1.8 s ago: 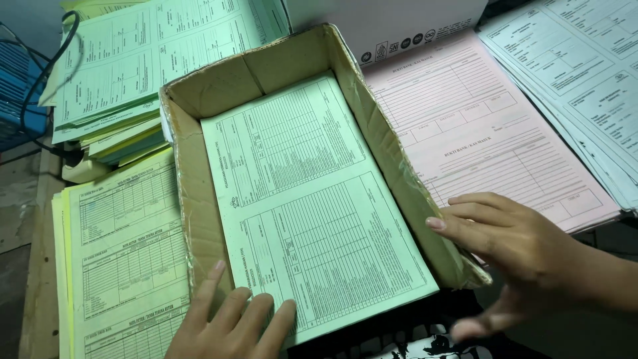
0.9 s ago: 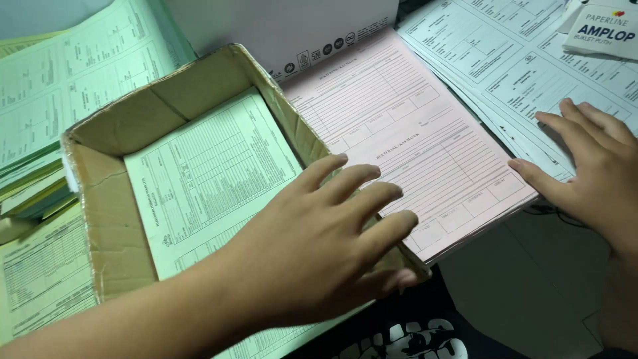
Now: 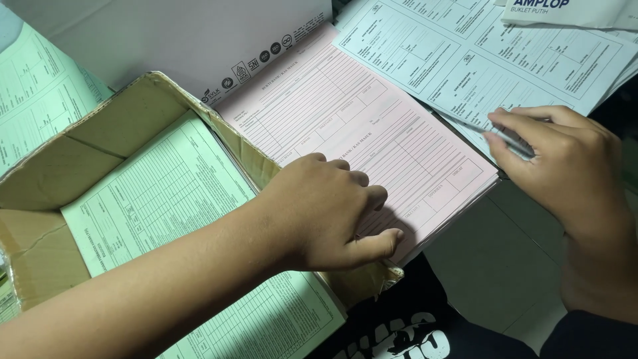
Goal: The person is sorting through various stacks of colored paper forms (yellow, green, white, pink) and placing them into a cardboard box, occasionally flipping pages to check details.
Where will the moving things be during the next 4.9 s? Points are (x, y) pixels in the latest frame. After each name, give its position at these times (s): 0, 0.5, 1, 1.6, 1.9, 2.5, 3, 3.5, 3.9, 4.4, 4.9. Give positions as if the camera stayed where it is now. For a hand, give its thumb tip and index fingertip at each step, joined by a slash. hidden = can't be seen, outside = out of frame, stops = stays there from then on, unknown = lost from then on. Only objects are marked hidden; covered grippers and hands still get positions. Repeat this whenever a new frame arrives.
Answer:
white sheet with four printed forms: (474, 50) (477, 49) (471, 50) (344, 104) (258, 173) (134, 230) (160, 302) (185, 268) (166, 265) (153, 271) (159, 263)
left hand: (400, 243)/(363, 216) (406, 238)/(364, 217) (402, 258)/(374, 217) (361, 205)/(396, 188) (184, 278)/(191, 336) outside outside outside outside outside outside/(284, 325)
right hand: (499, 127)/(495, 118) (491, 111)/(522, 128) (507, 98)/(506, 99) (404, 199)/(402, 187) (307, 290)/(282, 300) outside outside outside outside (299, 314)/(233, 258) (333, 315)/(294, 276)

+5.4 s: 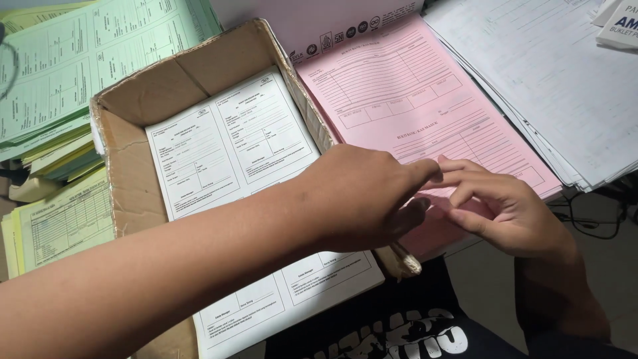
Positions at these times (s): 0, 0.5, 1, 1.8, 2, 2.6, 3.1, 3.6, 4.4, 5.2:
pink voucher sheet: (419, 120) (415, 122) (411, 120) (161, 246) (165, 240) (225, 205) (123, 278) stops
pale yellow return form sheet: (65, 234) (65, 234) (65, 234) (65, 234) (65, 234) (65, 234) (52, 308) (87, 278) (128, 254) (151, 236)
left hand: (432, 209)/(425, 183) (430, 204)/(428, 177) (410, 168)/(380, 191) outside/(163, 314) outside/(178, 308) outside/(119, 327) outside/(78, 308) (135, 343)/(125, 299) outside (100, 324)/(107, 325)
right hand: (447, 217)/(436, 217) (469, 202)/(476, 204) (436, 212)/(448, 183) (264, 296)/(227, 280) (259, 295)/(240, 281) (343, 308)/(284, 245) (144, 300)/(52, 284) (149, 278)/(171, 254) (142, 191)/(122, 192) (308, 256)/(252, 213)

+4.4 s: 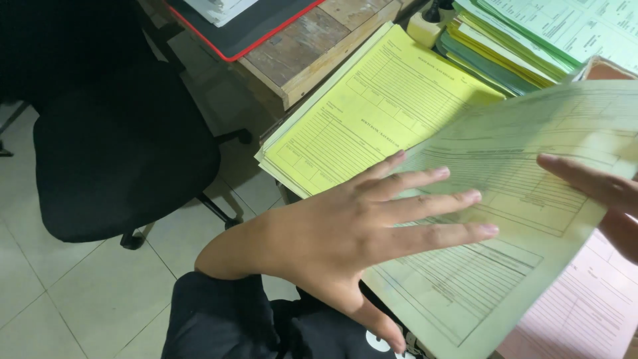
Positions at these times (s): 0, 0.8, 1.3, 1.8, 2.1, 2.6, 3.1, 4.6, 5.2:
pale yellow return form sheet: (498, 209) (545, 225) (547, 224) (556, 207) (589, 217) stops
green sheet with four printed forms: (568, 25) (568, 25) (568, 25) (568, 25) (568, 25) (568, 25) outside outside outside
left hand: (399, 343)/(482, 227) (501, 262)/(510, 273) (454, 293)/(462, 252) (432, 270)/(483, 234) (475, 257)/(524, 213) (524, 48)/(540, 23) (531, 39)/(531, 34) (548, 6)/outside (534, 3)/outside
right hand: (588, 202)/(542, 166) outside/(600, 307) outside/(544, 302) outside/(540, 282) (550, 340)/(566, 253) (584, 216)/(583, 188) (578, 229)/(571, 203) (573, 211)/(566, 194) (572, 212)/(564, 195)

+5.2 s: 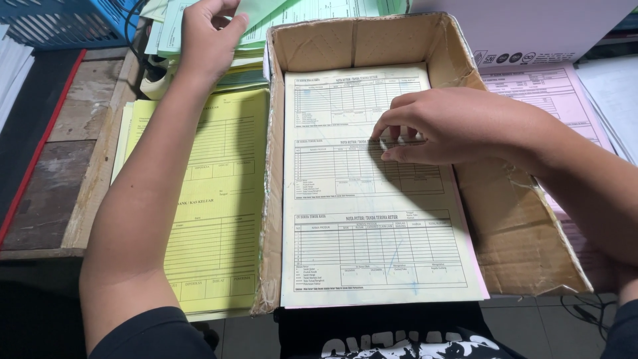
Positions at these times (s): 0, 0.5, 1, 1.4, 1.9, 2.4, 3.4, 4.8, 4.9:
green sheet with four printed forms: (264, 10) (303, 10) (452, 10) (401, 73) (427, 147) (403, 158) (394, 174) (305, 128) (305, 128)
right hand: (387, 159)/(378, 144) (390, 122)/(381, 70) (467, 56)/(479, 1) (514, 171)/(495, 132) (514, 237)/(470, 209) (474, 257)/(432, 231) (442, 309)/(418, 282) unknown

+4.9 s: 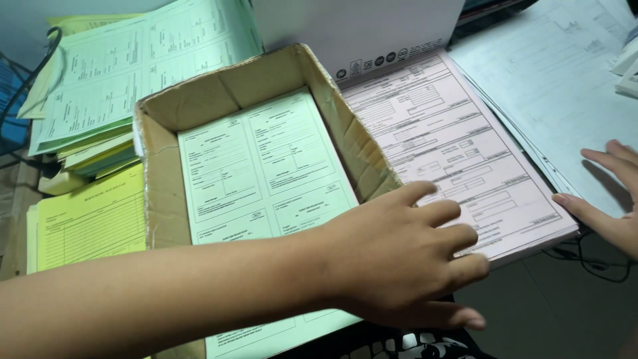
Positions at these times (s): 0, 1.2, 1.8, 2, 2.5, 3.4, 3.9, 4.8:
white sheet with faint print: (553, 95) (486, 120) (337, 200) (297, 230) (220, 250) (156, 236) stops
bright yellow voucher sheet: (90, 229) (90, 229) (90, 229) (90, 229) (90, 229) outside outside outside
left hand: (481, 328)/(471, 264) (487, 141)/(513, 136) (226, 272)/(239, 270) (126, 306)/(153, 282) outside outside outside outside
right hand: (563, 200)/(584, 151) (550, 178)/(552, 172) (450, 269)/(392, 249) (400, 318)/(325, 287) outside/(237, 340) outside outside outside

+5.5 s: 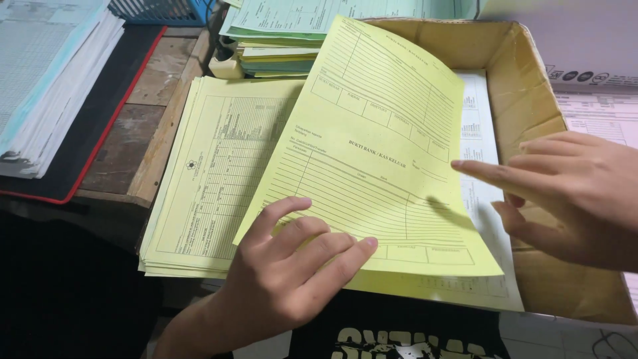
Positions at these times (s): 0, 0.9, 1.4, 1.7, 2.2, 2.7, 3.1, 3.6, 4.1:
bright yellow voucher sheet: (374, 150) (416, 170) (417, 171) (416, 171) (419, 168) (420, 167) (425, 166) (444, 164) (516, 155)
left hand: (357, 242)/(368, 247) (359, 302)/(361, 239) (347, 288)/(362, 244) (358, 279)/(371, 248) (352, 257)/(344, 262) (353, 277)/(335, 254) (361, 262)/(328, 261) (381, 279)/(380, 245) (523, 243)/(545, 224)
right hand: (496, 210)/(452, 166) (498, 337)/(475, 253) (494, 318)/(474, 249) (494, 318)/(476, 270) (514, 298)/(480, 273) (493, 322)/(481, 271) (537, 293)/(505, 267) outside outside

